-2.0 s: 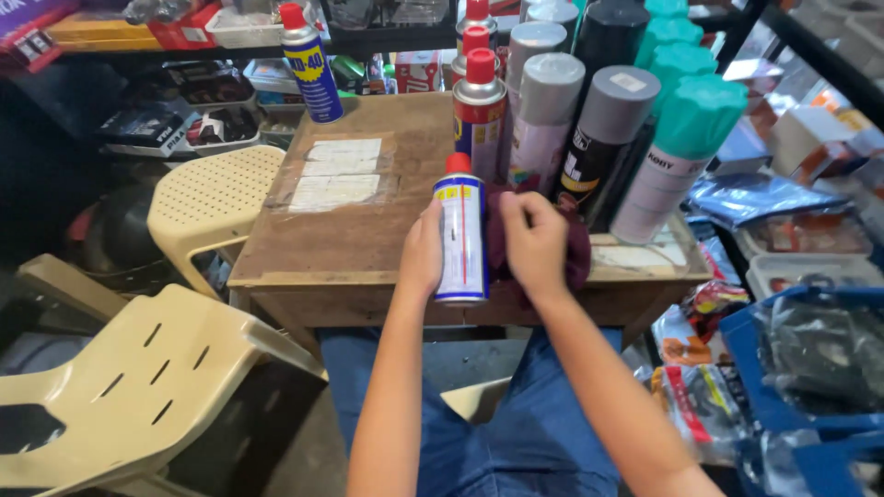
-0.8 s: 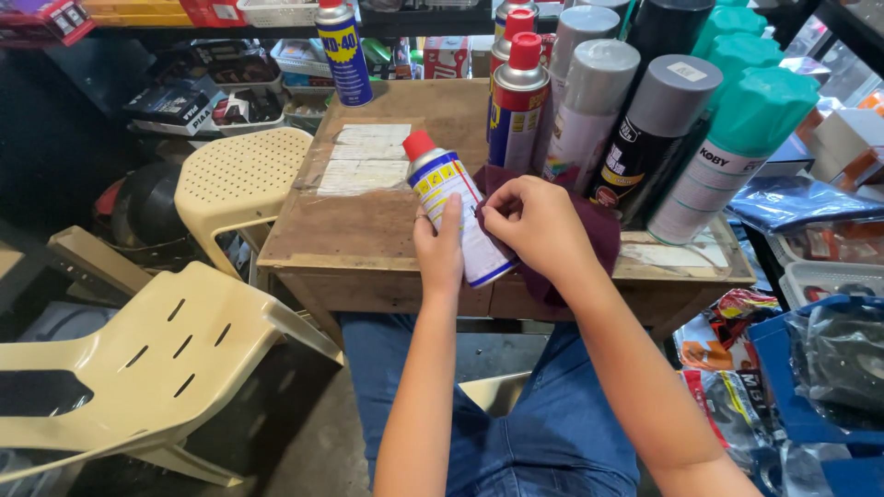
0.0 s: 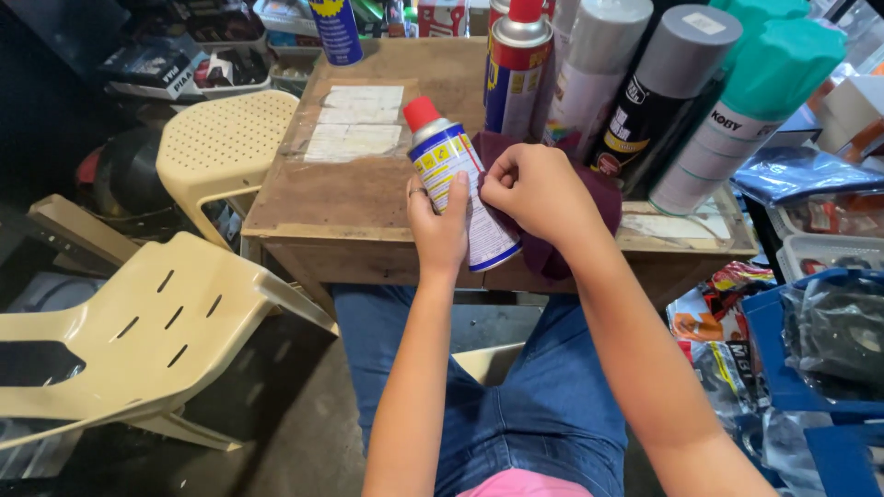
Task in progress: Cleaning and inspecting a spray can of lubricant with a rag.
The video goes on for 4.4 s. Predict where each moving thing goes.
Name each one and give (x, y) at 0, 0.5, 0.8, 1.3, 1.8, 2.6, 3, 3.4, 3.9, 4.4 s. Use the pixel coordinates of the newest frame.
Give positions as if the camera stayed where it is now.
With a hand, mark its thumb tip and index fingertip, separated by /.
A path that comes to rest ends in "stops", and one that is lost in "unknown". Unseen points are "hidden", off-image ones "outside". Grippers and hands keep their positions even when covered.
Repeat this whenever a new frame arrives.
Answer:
blue WD-40 spray can with red cap: (463, 189) (459, 185) (462, 192) (451, 189) (445, 184) (462, 193) stops
maroon rag: (580, 200) (580, 200) (580, 200) (547, 198) (550, 191) (564, 202) stops
left hand: (471, 181)/(445, 172) (462, 173)/(443, 161) (454, 168)/(436, 152) (445, 164)/(430, 152) (439, 158)/(424, 150) (445, 169)/(442, 153) (450, 167)/(437, 155) (453, 167)/(447, 158) (450, 177)/(438, 166) (460, 176)/(443, 164)
right hand: (488, 190)/(498, 194) (516, 240)/(517, 242) (527, 227)/(522, 222) (484, 262)/(488, 255) (477, 260)/(481, 226) (497, 238)/(505, 172) (501, 231)/(493, 215) (506, 229)/(496, 218) (511, 230)/(501, 223) (512, 234)/(495, 207)

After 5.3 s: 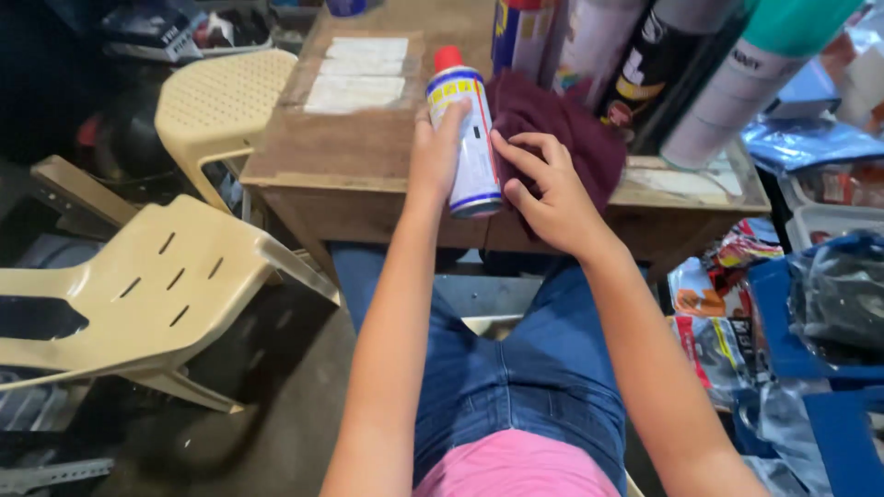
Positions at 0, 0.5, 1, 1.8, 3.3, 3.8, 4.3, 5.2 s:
blue WD-40 spray can with red cap: (467, 138) (475, 159) (464, 146) (463, 144) (467, 144) stops
left hand: (483, 104)/(453, 110) (469, 103)/(468, 114) (443, 99)/(451, 108) (445, 101)/(452, 108) (451, 99)/(456, 104) (449, 105)/(452, 109) stops
right hand: (502, 185)/(492, 143) (499, 99)/(474, 57) (532, 203)/(500, 156) (520, 186)/(494, 151) (493, 173)/(478, 125) (490, 176)/(484, 119) (484, 197)/(493, 117) (502, 179)/(492, 118)

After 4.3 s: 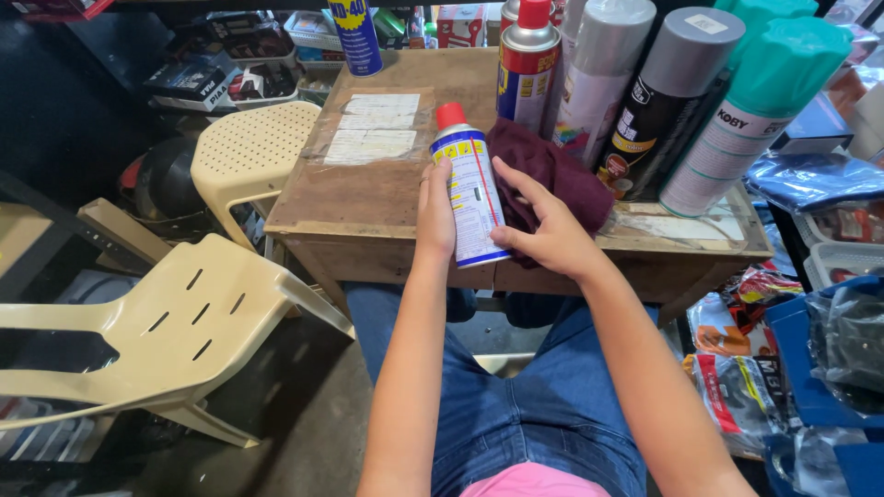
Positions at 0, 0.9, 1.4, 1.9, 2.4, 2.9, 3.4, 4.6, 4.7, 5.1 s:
blue WD-40 spray can with red cap: (470, 191) (473, 193) (458, 190) (460, 188) (459, 188) (456, 196) (468, 175) (454, 181) (462, 181) (453, 161)
maroon rag: (555, 177) (555, 177) (555, 177) (555, 177) (539, 196) (562, 194) (562, 194) (505, 243) (500, 251) (489, 253)
left hand: (452, 157)/(457, 155) (452, 159)/(461, 159) (438, 160)/(451, 155) (443, 157)/(449, 156) (446, 157)/(448, 156) (430, 166)/(438, 159) (442, 155)/(453, 161) (428, 157)/(448, 162) stops
right hand: (485, 237)/(492, 164) (501, 221)/(491, 165) (504, 240)/(494, 200) (474, 224)/(478, 163) (480, 283)/(479, 212) (452, 190)/(472, 123) (503, 277)/(508, 209) (497, 230)/(471, 191) (500, 275)/(482, 226) (459, 224)/(455, 186)

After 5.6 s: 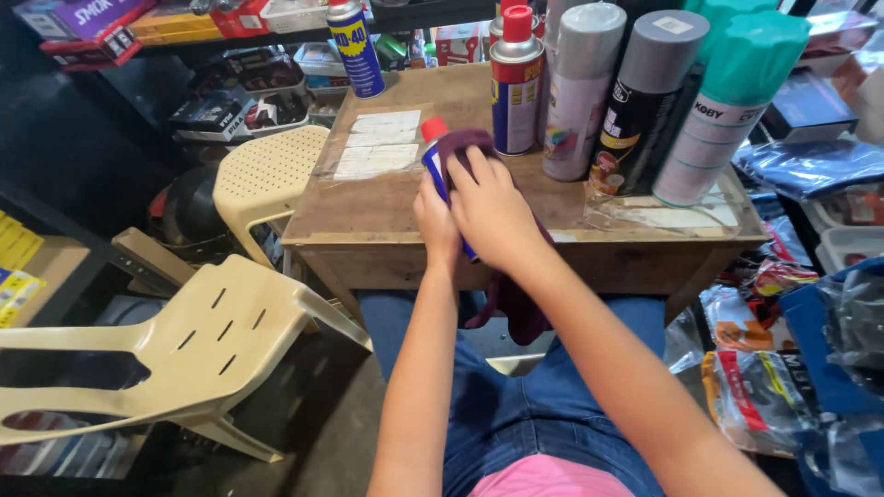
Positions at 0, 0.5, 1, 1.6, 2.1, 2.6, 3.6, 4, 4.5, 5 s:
blue WD-40 spray can with red cap: (439, 173) (464, 182) (473, 203) (460, 191) (454, 202) (460, 200) (446, 183) (453, 212) (465, 197) (471, 192)
maroon rag: (508, 276) (497, 240) (507, 281) (486, 260) (519, 299) (510, 295) (499, 298) (521, 291) (502, 279) (500, 275)
left hand: (434, 172)/(452, 172) (431, 170)/(453, 170) (459, 176)/(459, 188) (440, 165)/(453, 169) (420, 167)/(440, 166) (442, 163)/(451, 163) (426, 170)/(441, 168) (424, 169)/(438, 161) (434, 174)/(455, 175) (452, 162)/(465, 166)
right hand: (454, 196)/(447, 157) (471, 284)/(481, 248) (498, 268)/(512, 240) (476, 266)/(468, 235) (471, 207)/(456, 189) (472, 217)/(451, 203) (459, 224)/(445, 199) (442, 188)/(429, 152) (488, 277)/(493, 234) (489, 219)/(484, 183)

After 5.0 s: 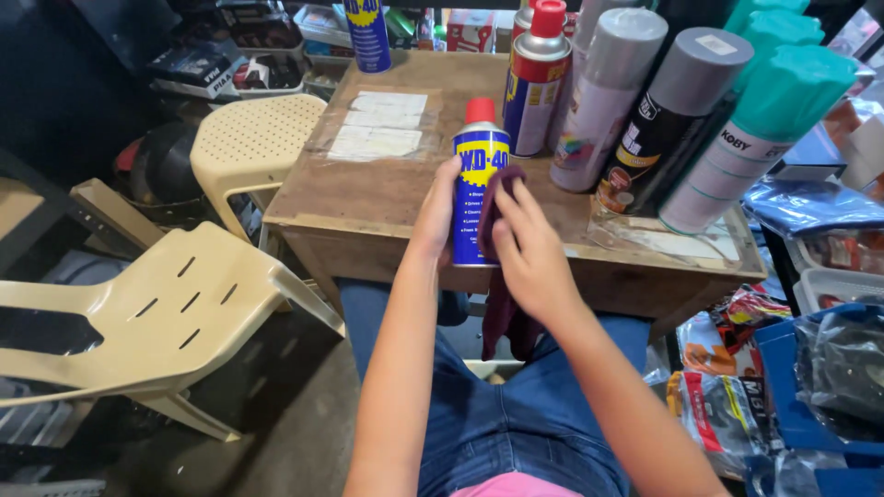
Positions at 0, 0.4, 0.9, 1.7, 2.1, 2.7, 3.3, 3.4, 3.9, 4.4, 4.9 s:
blue WD-40 spray can with red cap: (477, 191) (483, 207) (465, 186) (479, 195) (461, 170) (470, 159) (458, 170) (456, 176) (463, 200) (473, 196) (481, 192)
maroon rag: (503, 283) (510, 286) (476, 265) (492, 287) (506, 326) (529, 247) (515, 299) (512, 310) (504, 295) (500, 266) (502, 271)
left hand: (460, 158)/(473, 163) (481, 169)/(475, 163) (460, 150)/(467, 166) (446, 165)/(467, 159) (475, 187)/(450, 155) (440, 175)/(462, 151) (458, 193)/(440, 158) (450, 173)/(447, 154) (450, 167)/(461, 179) (440, 172)/(456, 174) (445, 173)/(461, 168)
right hand: (497, 223)/(495, 184) (494, 173)/(490, 131) (465, 284)/(463, 236) (509, 289)/(478, 244) (471, 198)/(457, 159) (439, 167)/(467, 130) (458, 179)/(459, 136) (463, 183)/(459, 139) (491, 240)/(465, 204) (484, 304)/(481, 258) (475, 321)/(484, 265)

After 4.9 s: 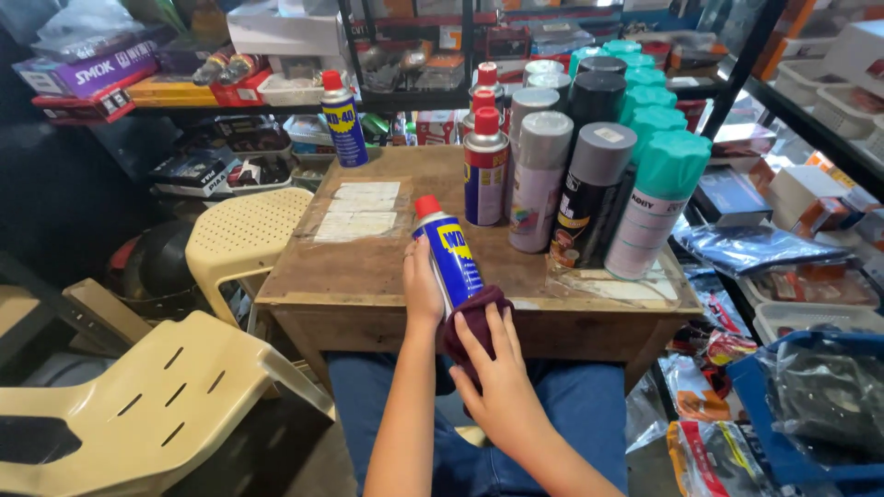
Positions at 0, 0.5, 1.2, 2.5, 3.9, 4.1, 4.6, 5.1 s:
blue WD-40 spray can with red cap: (452, 258) (445, 254) (435, 262) (444, 270) (446, 267) (443, 270) (425, 274) (441, 274)
maroon rag: (474, 324) (467, 313) (477, 355) (485, 338) (490, 333) (492, 339) (489, 346) (503, 341)
left hand: (419, 244)/(433, 239) (415, 244)/(433, 241) (407, 243)/(430, 233) (414, 240)/(430, 241) (413, 240)/(434, 242) (413, 242)/(428, 238) (390, 248)/(411, 239) (414, 234)/(422, 233)
right hand: (454, 373)/(457, 320) (449, 361)/(450, 316) (451, 295)/(445, 261) (457, 243)/(441, 229) (469, 256)/(446, 220) (457, 262)/(439, 229) (455, 252)/(438, 229) (461, 258)/(448, 234)

